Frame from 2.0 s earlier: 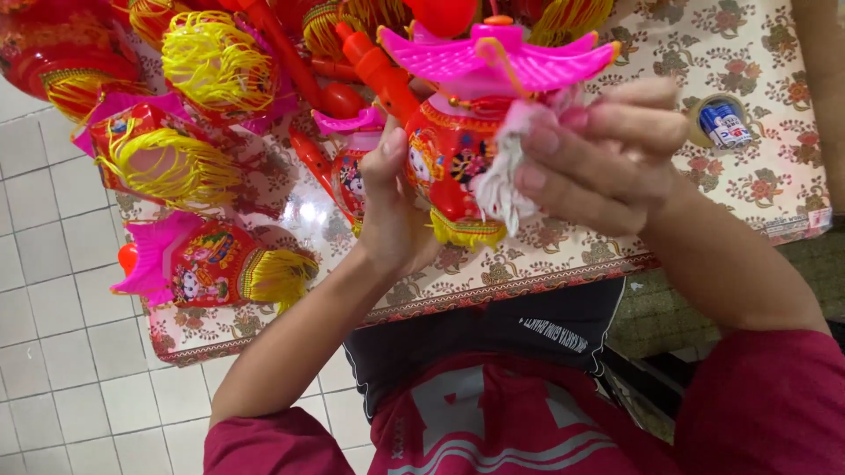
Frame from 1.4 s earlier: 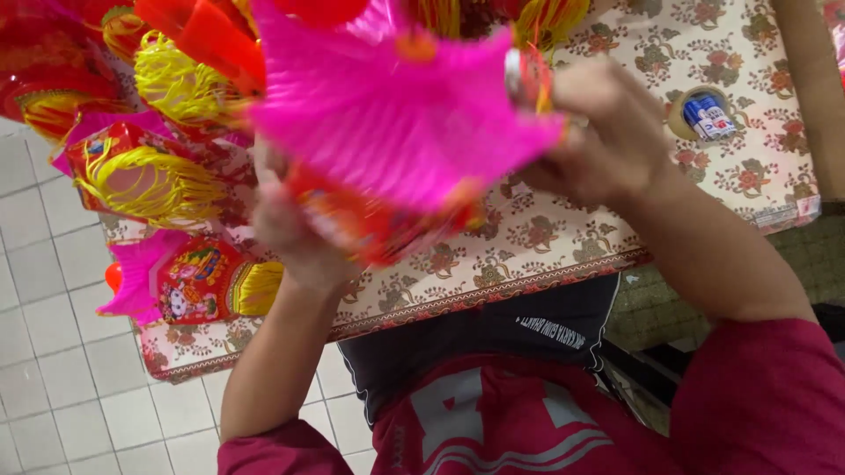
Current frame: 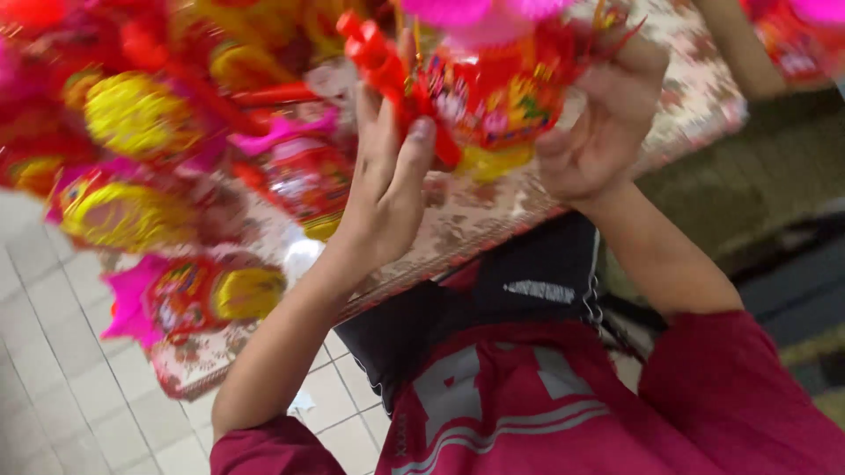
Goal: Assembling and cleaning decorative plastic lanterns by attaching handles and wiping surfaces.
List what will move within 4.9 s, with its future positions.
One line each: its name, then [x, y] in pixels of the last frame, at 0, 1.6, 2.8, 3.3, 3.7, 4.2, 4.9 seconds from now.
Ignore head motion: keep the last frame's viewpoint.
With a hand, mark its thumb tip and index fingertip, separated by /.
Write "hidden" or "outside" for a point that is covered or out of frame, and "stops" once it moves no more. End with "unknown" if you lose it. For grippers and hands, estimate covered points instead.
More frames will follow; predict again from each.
red lantern with pink roof and heart ornament: [306, 174] [306, 174] [328, 167] [244, 133] [310, 134] [306, 154] [271, 165]
orange-red plastic handle tube: [257, 182] hidden hidden [455, 100] [547, 58] [482, 88] [447, 108]

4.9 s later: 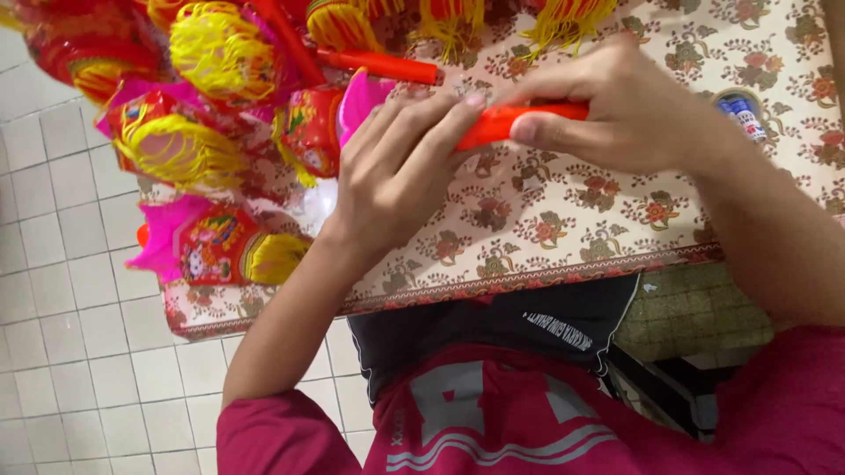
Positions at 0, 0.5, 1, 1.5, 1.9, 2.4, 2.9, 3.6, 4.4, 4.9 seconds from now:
orange-red plastic handle tube: [522, 121] [502, 150] [503, 145] [509, 146] [516, 131] [515, 130] [516, 125] [518, 125] [523, 113] [518, 114]
left hand: [473, 124]/[475, 101] [483, 161]/[463, 125] [459, 143]/[466, 128] [483, 160]/[462, 126] [472, 153]/[456, 125] [476, 159]/[452, 121] [467, 157]/[444, 118] [470, 156]/[447, 117] [469, 157]/[442, 119] [452, 150]/[439, 117]
right hand: [512, 141]/[490, 116] [488, 173]/[499, 133] [524, 135]/[503, 133] [505, 170]/[510, 131] [552, 164]/[535, 104] [562, 121]/[538, 109] [541, 131]/[544, 118] [568, 127]/[552, 104] [578, 121]/[575, 76] [566, 111]/[551, 93]

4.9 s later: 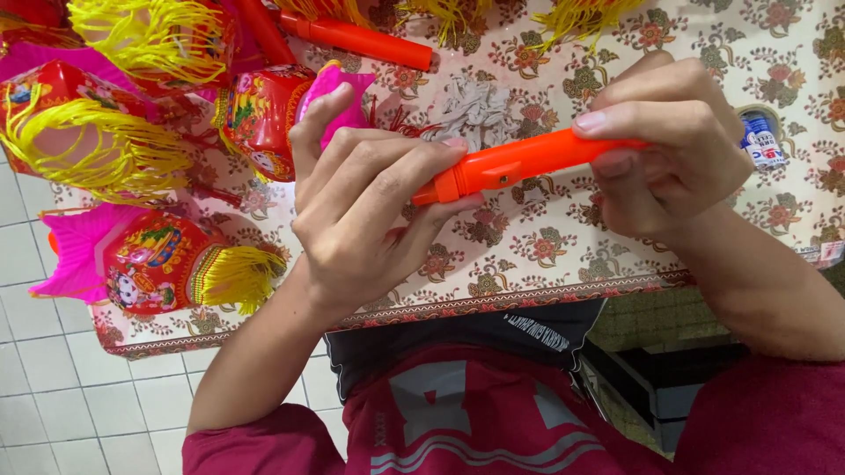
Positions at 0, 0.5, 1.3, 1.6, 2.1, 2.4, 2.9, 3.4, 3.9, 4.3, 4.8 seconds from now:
orange-red plastic handle tube: [554, 152] [553, 144] [540, 143] [505, 145] [507, 194] [479, 195] [471, 201] [496, 202] [503, 204] [501, 215] [505, 214]
blue and white AA battery: [757, 142] [757, 142] [757, 142] [757, 142] [757, 142] [757, 142] [757, 142] [748, 148] [688, 191] [564, 234] hidden
left hand: [471, 195]/[454, 148] [474, 193]/[451, 144] [476, 187]/[448, 143] [472, 199]/[445, 153] [510, 235]/[503, 151] [486, 204]/[483, 165] [498, 219]/[474, 174] [516, 219]/[489, 178] [521, 223]/[489, 184] [521, 228]/[491, 194] [508, 223]/[499, 191]
right hand: [612, 151]/[590, 122] [598, 152]/[617, 135] [551, 156]/[565, 139] [511, 158]/[531, 122] [503, 202]/[514, 166] [502, 217]/[506, 167] [743, 147]/[775, 125] [776, 152]/[784, 141] [707, 205]/[793, 210] [568, 240]/[602, 245] [534, 232]/[534, 236]

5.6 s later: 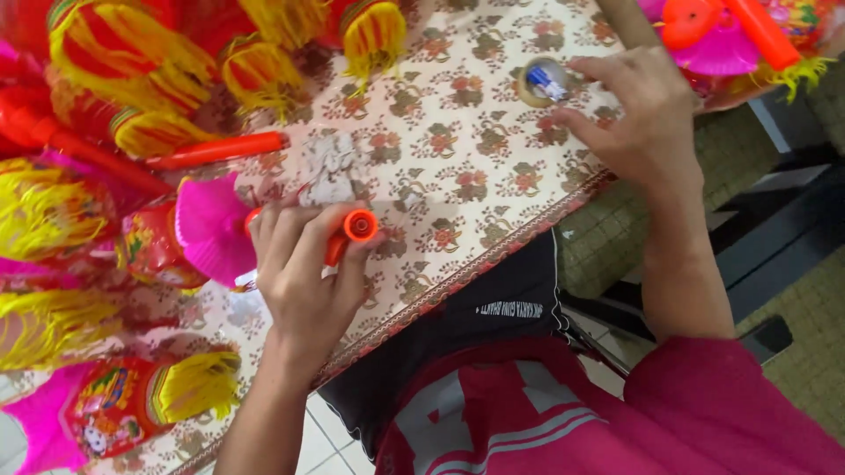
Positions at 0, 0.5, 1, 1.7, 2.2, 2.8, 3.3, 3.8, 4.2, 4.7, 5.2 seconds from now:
orange-red plastic handle tube: [359, 227] [362, 226] [362, 226] [354, 224] [347, 226] [340, 222] [307, 214] [395, 91] [354, 190] [361, 174] [372, 186]
blue and white AA battery: [547, 83] [528, 93] [370, 228] [335, 234] [335, 232] [341, 222] [301, 202] [409, 43] [330, 202] hidden hidden
left hand: [372, 229]/[352, 210] [378, 232]/[358, 212] [375, 235]/[357, 209] [364, 235]/[349, 207] [356, 235]/[340, 209] [352, 229]/[334, 207] [323, 233]/[295, 199] [297, 226]/[275, 213] [326, 220]/[287, 195] [323, 216]/[287, 193] [314, 228]/[301, 207]
right hand: [551, 109]/[575, 65] [538, 86]/[544, 69] [395, 232]/[398, 216] [363, 245]/[343, 228] [342, 245]/[338, 229] [362, 225]/[350, 220] [335, 243]/[299, 198] [392, 138]/[362, 103] [385, 185]/[349, 177] [384, 153]/[374, 152] [406, 171]/[383, 167]

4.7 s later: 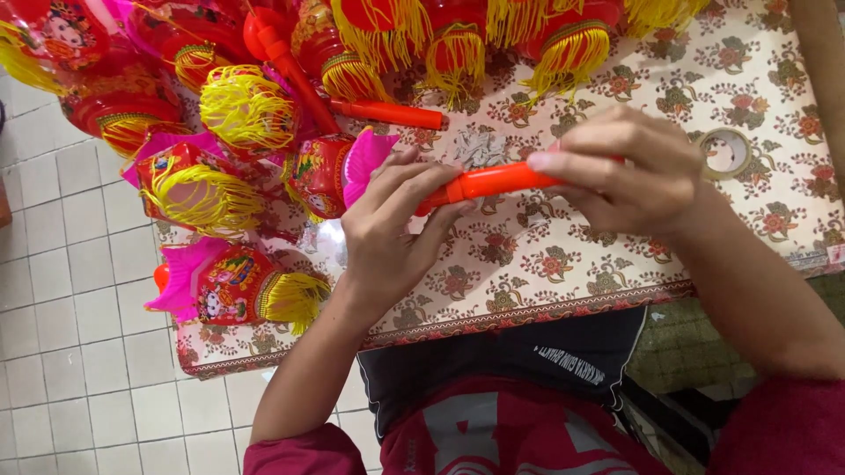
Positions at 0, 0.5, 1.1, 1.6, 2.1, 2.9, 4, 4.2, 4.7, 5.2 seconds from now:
orange-red plastic handle tube: [522, 177] [526, 190] [528, 171] [524, 176] [523, 180] [519, 181] [498, 192] [499, 203] [500, 209] [519, 153]
left hand: [471, 201]/[454, 169] [463, 208]/[466, 185] [464, 206]/[451, 176] [468, 207]/[454, 178] [466, 209]/[460, 181] [471, 201]/[462, 175] [477, 212]/[467, 182] [482, 217]/[475, 188] [494, 226]/[477, 190] [415, 186]/[402, 145]
right hand: [547, 165]/[540, 162] [563, 190]/[533, 178] [556, 181]/[559, 153] [564, 162]/[547, 161] [574, 155]/[553, 171] [559, 155]/[542, 183] [524, 189]/[515, 193] [508, 219]/[503, 182] [502, 231]/[490, 194] [521, 166]/[512, 133]

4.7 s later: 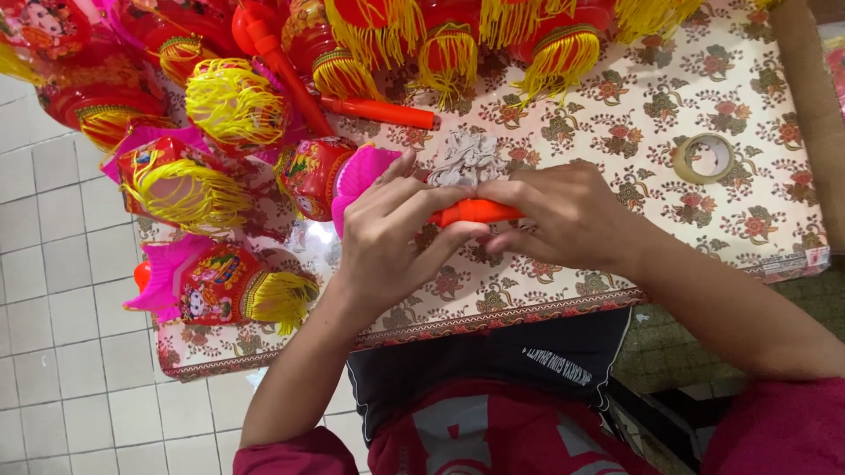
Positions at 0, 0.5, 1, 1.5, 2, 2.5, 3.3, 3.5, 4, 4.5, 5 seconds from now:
red lantern with pink roof and heart ornament: [325, 179] [325, 179] [377, 168] [408, 171] [413, 178] [388, 168] [375, 174] [380, 167] [353, 155] stops
orange-red plastic handle tube: [491, 210] [510, 155] [535, 130] [562, 134] [570, 125] [566, 117] [529, 172] [514, 194] [506, 221] [504, 223] [494, 207]
left hand: [486, 227]/[468, 191] [407, 185]/[395, 144] [406, 212]/[360, 103] [390, 178]/[315, 77] [403, 192]/[324, 80] [407, 187]/[299, 81] [404, 213]/[381, 108] [392, 217]/[378, 108] [504, 234]/[489, 202] [494, 221]/[491, 204] [495, 222]/[477, 191]
right hand: [494, 232]/[482, 195] [512, 168]/[503, 135] [559, 146]/[523, 132] [574, 140]/[531, 110] [586, 137]/[542, 139] [585, 122]/[543, 139] [531, 180]/[517, 189] [522, 187]/[556, 218] [500, 219]/[515, 240] [501, 218]/[506, 241] [484, 221]/[494, 181]

